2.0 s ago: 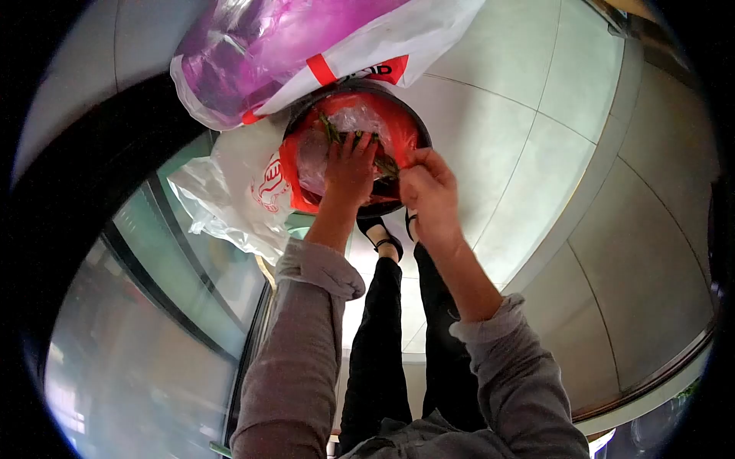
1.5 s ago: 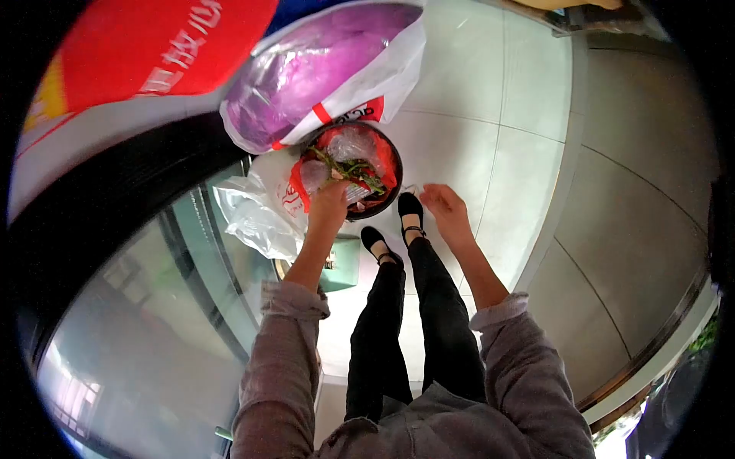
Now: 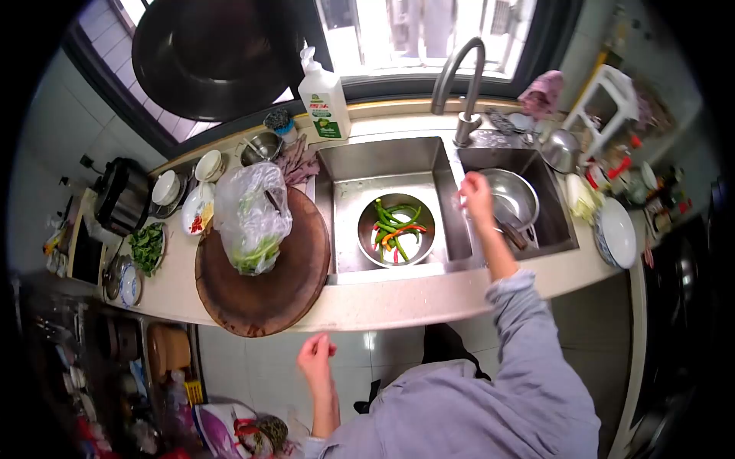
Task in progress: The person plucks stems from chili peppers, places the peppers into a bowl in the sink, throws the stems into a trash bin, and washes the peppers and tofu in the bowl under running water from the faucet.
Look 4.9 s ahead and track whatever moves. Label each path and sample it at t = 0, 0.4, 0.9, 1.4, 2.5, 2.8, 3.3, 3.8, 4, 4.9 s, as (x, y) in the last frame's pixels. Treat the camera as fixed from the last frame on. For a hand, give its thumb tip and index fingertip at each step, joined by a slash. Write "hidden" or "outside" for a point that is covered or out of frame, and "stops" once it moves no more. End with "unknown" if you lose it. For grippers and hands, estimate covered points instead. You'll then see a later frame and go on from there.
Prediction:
large clear plastic bag: (253, 218) (253, 218) (253, 218) (253, 218) (244, 234) (223, 247) (228, 255) (211, 237) (198, 218) (273, 208)
leafy celery sprigs: (257, 252) (257, 252) (257, 252) (257, 252) (265, 257) (264, 247) (279, 243) (356, 158) (366, 162) (407, 216)
left hand: (325, 337)/(326, 335) (394, 235)/(390, 231) (412, 166)/(417, 167) (407, 180)/(417, 184) (208, 243)/(212, 242) (164, 256)/(169, 252) (261, 276)/(256, 255) (205, 236)/(206, 231) (204, 207)/(199, 203) (337, 200)/(332, 195)
right hand: (459, 181)/(462, 175) (463, 111)/(467, 112) (430, 158)/(427, 153) (412, 183)/(404, 191) (320, 224)/(314, 221) (269, 245)/(261, 213) (271, 220)/(280, 220) (366, 145)/(360, 127) (368, 165)/(358, 161) (414, 210)/(413, 199)

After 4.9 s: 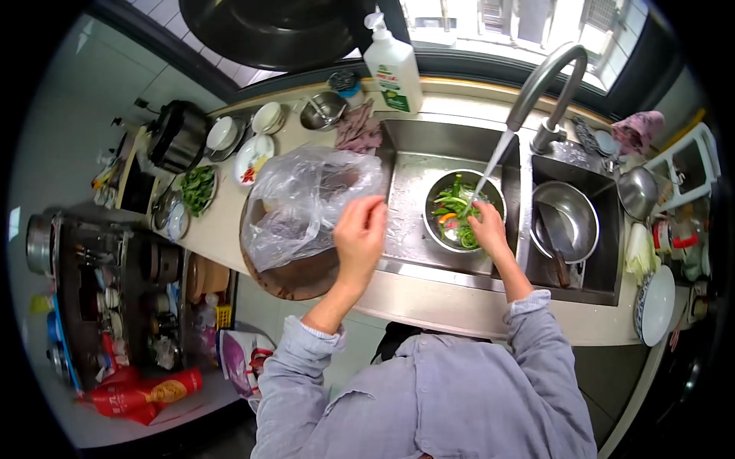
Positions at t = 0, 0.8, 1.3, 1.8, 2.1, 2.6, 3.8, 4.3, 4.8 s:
large clear plastic bag: (310, 204) (277, 219) (261, 227) (259, 239) (265, 242) (286, 242) (312, 252) (316, 233) (314, 236)
brown tofu block: hidden hidden hidden (271, 230) (269, 231) (290, 245) (276, 248) (231, 246) (360, 178)
brown tofu block: hidden hidden hidden (276, 225) (278, 230) (300, 238) (281, 237) (228, 226) (352, 161)
left hand: (380, 206)/(377, 199) (270, 209)/(267, 202) (247, 230)/(247, 226) (275, 244)/(268, 221) (274, 244)/(269, 222) (292, 252)/(295, 230) (288, 257)/(288, 232) (224, 243)/(241, 220) (345, 174)/(354, 162)
right hand: (469, 214)/(472, 201) (283, 213)/(286, 189) (281, 193)/(288, 197) (301, 214)/(297, 207) (312, 224)/(306, 213) (337, 213)/(329, 203) (320, 255)/(315, 244) (325, 204)/(332, 202) (362, 185)/(372, 151)

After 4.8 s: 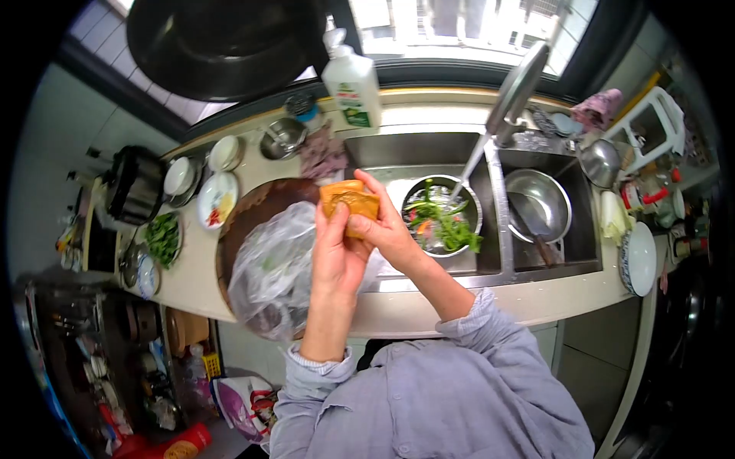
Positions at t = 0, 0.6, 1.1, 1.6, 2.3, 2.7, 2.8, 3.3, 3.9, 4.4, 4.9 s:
large clear plastic bag: (278, 270) (278, 270) (278, 270) (278, 270) (278, 270) (278, 270) (278, 270) (278, 270) (278, 270) (305, 249) (297, 249)
small clear plastic bag: hidden hidden hidden hidden hidden hidden hidden hidden hidden (242, 224) (271, 290)
leafy celery sprigs: (446, 225) (446, 225) (446, 225) (446, 225) (446, 225) (446, 225) (446, 225) (433, 209) (449, 236) stops
brown tofu block: (354, 208) (453, 190) (455, 207) (464, 210) (436, 211) (426, 211) (426, 208) (427, 211) stops
brown tofu block: (342, 190) (464, 187) (467, 186) (474, 201) (463, 190) (443, 204) (448, 209) (447, 213) stops
left hand: (335, 205)/(339, 190) (443, 175)/(454, 177) (443, 190)/(453, 191) (465, 199)/(462, 198) (458, 208)/(486, 206) (421, 202)/(418, 200) (428, 208)/(421, 204) (436, 211)/(425, 211) (316, 271)/(288, 260) (256, 259)/(253, 260) (239, 286)/(236, 281)
right hand: (356, 214)/(357, 176) (459, 185)/(458, 174) (460, 192)/(459, 181) (469, 209)/(469, 196) (463, 201)/(460, 185) (446, 195)/(446, 199) (446, 207)/(450, 206) (446, 216)/(446, 208) (492, 160)/(490, 164) (521, 98)/(513, 99) (336, 251)/(333, 223)

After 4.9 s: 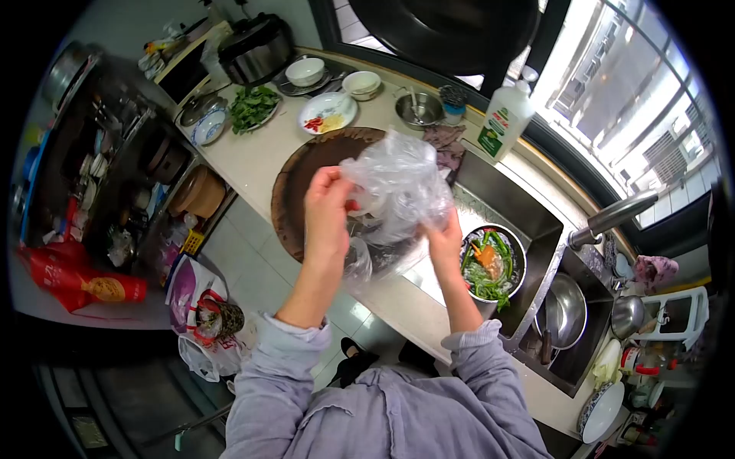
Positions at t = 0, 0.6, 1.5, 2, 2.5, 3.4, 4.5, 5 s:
large clear plastic bag: (396, 195) (234, 221) (153, 263) (171, 286) (172, 305) (149, 303) (197, 316) (175, 312)
small clear plastic bag: (362, 207) (144, 304) (165, 329) (194, 314) (181, 310) hidden hidden hidden
left hand: (344, 180)/(344, 175) (147, 313)/(146, 311) (172, 336)/(171, 339) (200, 321)/(201, 323) (189, 308)/(188, 308) (165, 304)/(163, 303) (212, 317)/(212, 318) (195, 323)/(195, 323)
right hand: (427, 221)/(439, 199) (254, 194)/(246, 176) (154, 241)/(157, 241) (176, 268)/(180, 268) (176, 292)/(178, 292) (154, 287)/(151, 285) (181, 310)/(177, 307) (190, 310)/(189, 310)

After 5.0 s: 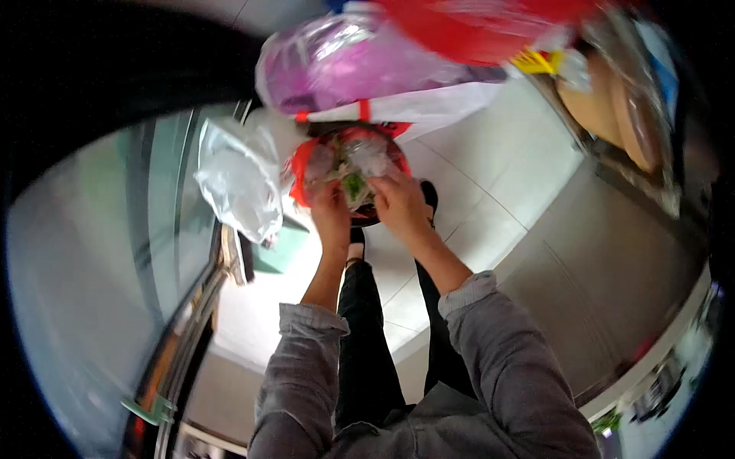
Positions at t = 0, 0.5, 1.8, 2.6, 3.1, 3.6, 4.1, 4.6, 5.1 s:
large clear plastic bag: (358, 172) outside hidden hidden hidden hidden hidden hidden hidden
leafy celery sprigs: hidden hidden outside (434, 452) outside outside (431, 458) (432, 451) (438, 457)
brown tofu block: hidden hidden outside (444, 457) (443, 458) outside (453, 457) (448, 447) hidden
brown tofu block: hidden hidden outside (439, 453) (439, 456) (440, 458) outside (435, 456) outside
bunch of green and red chili peppers: hidden hidden outside (449, 456) outside outside outside (443, 457) outside
left hand: (338, 194)/(337, 183) (529, 444)/(534, 424) outside (443, 450)/(445, 448) (445, 455)/(445, 452) (442, 454)/(445, 450) (445, 452)/(448, 448) (443, 446)/(452, 434) (444, 449)/(458, 439)
right hand: (380, 193)/(377, 183) (464, 401)/(469, 393) outside (434, 450)/(436, 448) outside outside/(439, 457) (439, 457)/(440, 455) (427, 453)/(428, 450) outside/(434, 457)

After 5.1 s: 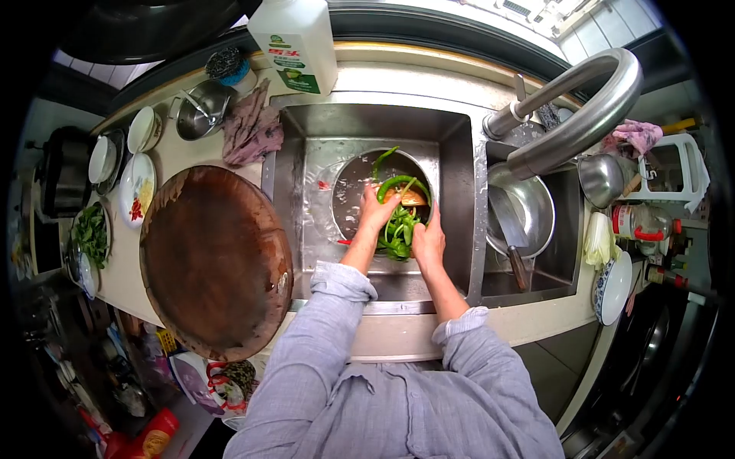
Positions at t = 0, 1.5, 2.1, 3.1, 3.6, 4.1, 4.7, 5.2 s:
steel washing bowl: (382, 202) (386, 207) (383, 203) (377, 198) (367, 192) (372, 191) (390, 205) (386, 204)
leafy celery sprigs: (397, 229) (401, 233) (394, 229) (388, 226) (381, 218) (386, 215) (397, 226) (396, 229)
brown tofu block: (411, 197) (404, 195) hidden hidden hidden hidden (395, 186) hidden
bunch of green and red chili peppers: (399, 188) (386, 202) (394, 195) (383, 190) (370, 184) (373, 182) (375, 198) (388, 192)
small red chili piece: (323, 184) (324, 204) (383, 172) (367, 163) (347, 159) (316, 196) (324, 193) (367, 188)
left hand: (399, 197)/(366, 180) (340, 204)/(336, 203) (384, 199)/(368, 172) (381, 190)/(356, 162) (373, 182)/(346, 164) (376, 185)/(348, 163) (324, 196)/(320, 194) (375, 192)/(364, 180)
right hand: (422, 226)/(437, 203) (425, 231)/(425, 219) (425, 228)/(428, 209) (418, 216)/(430, 194) (406, 193)/(417, 171) (414, 197)/(422, 178) (432, 219)/(432, 204) (427, 216)/(436, 191)

